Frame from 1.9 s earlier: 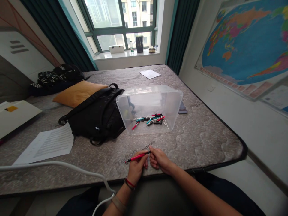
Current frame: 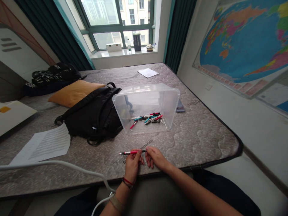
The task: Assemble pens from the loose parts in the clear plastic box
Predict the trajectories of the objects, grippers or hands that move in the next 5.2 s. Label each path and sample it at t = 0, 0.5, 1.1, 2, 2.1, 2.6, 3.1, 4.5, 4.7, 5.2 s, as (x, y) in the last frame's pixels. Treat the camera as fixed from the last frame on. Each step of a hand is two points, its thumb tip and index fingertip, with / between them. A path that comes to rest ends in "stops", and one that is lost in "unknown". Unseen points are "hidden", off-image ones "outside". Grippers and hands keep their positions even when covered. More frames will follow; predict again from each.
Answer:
red pen barrel: (134, 152) (130, 151) (130, 151) (135, 152) (136, 152) (140, 153) (145, 150) stops
black pen tip section: (144, 151) (139, 150) (139, 149) (144, 151) (145, 151) (148, 149) (153, 145) hidden hidden hidden
left hand: (141, 151)/(141, 153) (136, 148)/(137, 150) (136, 148)/(136, 150) (143, 151)/(143, 151) (143, 151)/(144, 150) (145, 154)/(144, 150) (145, 154)/(142, 148) (143, 153)/(141, 162) (141, 150)/(139, 162) (144, 153)/(143, 153)
right hand: (146, 148)/(146, 155) (146, 149)/(146, 151) (157, 137)/(159, 143) (145, 150)/(146, 156) (145, 150)/(147, 155) (151, 144)/(153, 154) (155, 140)/(158, 152) stops

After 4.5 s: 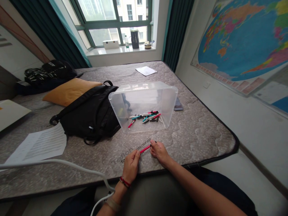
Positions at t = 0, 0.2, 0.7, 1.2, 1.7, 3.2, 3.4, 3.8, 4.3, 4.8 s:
red pen barrel: (145, 149) (144, 149) (144, 149) (141, 149) (140, 149) (133, 150) (122, 151) (113, 159) (123, 167) (134, 164)
thin ink refill: hidden hidden hidden hidden hidden (150, 144) (154, 146) (154, 154) (141, 165) hidden
black pen tip section: hidden hidden hidden hidden (149, 145) (157, 146) (160, 150) (160, 159) (148, 163) (148, 158)
left hand: (141, 152)/(139, 161) (139, 149)/(137, 161) (142, 153)/(141, 152) (135, 148)/(137, 157) (134, 150)/(134, 158) (128, 149)/(132, 156) (119, 151)/(125, 155) (109, 159)/(115, 161) (127, 166)/(130, 170) (136, 166)/(138, 168)
right hand: (151, 140)/(156, 150) (150, 141)/(154, 150) (151, 140)/(155, 150) (148, 145)/(149, 149) (148, 148)/(148, 146) (156, 148)/(158, 145) (161, 151)/(162, 147) (159, 159)/(162, 155) (145, 164)/(149, 160) (138, 161)/(142, 157)

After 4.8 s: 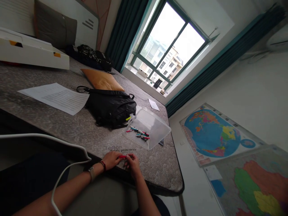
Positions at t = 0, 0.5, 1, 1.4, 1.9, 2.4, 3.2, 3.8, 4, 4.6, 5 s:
red pen barrel: (122, 157) (119, 149) (119, 146) (120, 148) (123, 152) (120, 147) stops
left hand: (124, 158)/(121, 161) (124, 150)/(122, 155) (124, 147)/(122, 153) (124, 149)/(120, 155) (125, 153)/(124, 157) (124, 147)/(123, 152) stops
right hand: (127, 155)/(127, 156) (136, 153)/(136, 153) (142, 142)/(142, 142) (130, 153)/(129, 156) (127, 152)/(126, 152) (127, 155)/(131, 156) (146, 156)/(148, 158) (148, 156)/(147, 157) (137, 160)/(137, 162) (136, 152)/(135, 157) (136, 152)/(135, 156)

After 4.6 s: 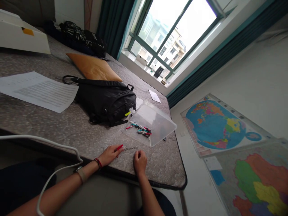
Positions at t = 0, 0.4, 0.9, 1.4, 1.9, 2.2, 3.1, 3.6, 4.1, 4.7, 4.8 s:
right hand: (138, 152)/(137, 157) (138, 152)/(137, 156) (138, 152)/(137, 156) (138, 152)/(137, 156) (138, 152)/(137, 156) (138, 152)/(137, 156) (138, 152)/(137, 157) (138, 152)/(137, 156) (129, 154)/(129, 152) (132, 152)/(130, 154) (139, 147)/(138, 151)

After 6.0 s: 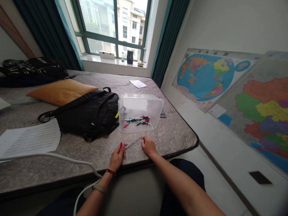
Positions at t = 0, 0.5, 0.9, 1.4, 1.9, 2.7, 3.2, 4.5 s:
red pen barrel: (123, 145) (126, 146) (128, 147) (127, 146) (127, 147) (125, 144) (130, 143) (126, 140)
right hand: (144, 140)/(143, 140) (142, 139)/(143, 140) (142, 139)/(143, 140) (143, 140)/(143, 140) (141, 141)/(141, 140) (141, 131)/(140, 129) (132, 147)/(131, 151) (131, 144)/(131, 148)

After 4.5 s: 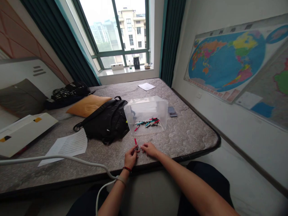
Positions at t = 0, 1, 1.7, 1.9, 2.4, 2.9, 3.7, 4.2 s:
red pen barrel: (136, 143) (137, 149) (134, 149) (134, 150) (135, 149) (134, 149) (136, 150) (137, 149)
left hand: (138, 151)/(138, 145) (135, 146)/(135, 147) (132, 144)/(135, 151) (132, 145)/(134, 151) (132, 146)/(135, 151) (132, 146)/(135, 152) (134, 146)/(136, 153) (135, 147)/(135, 150)

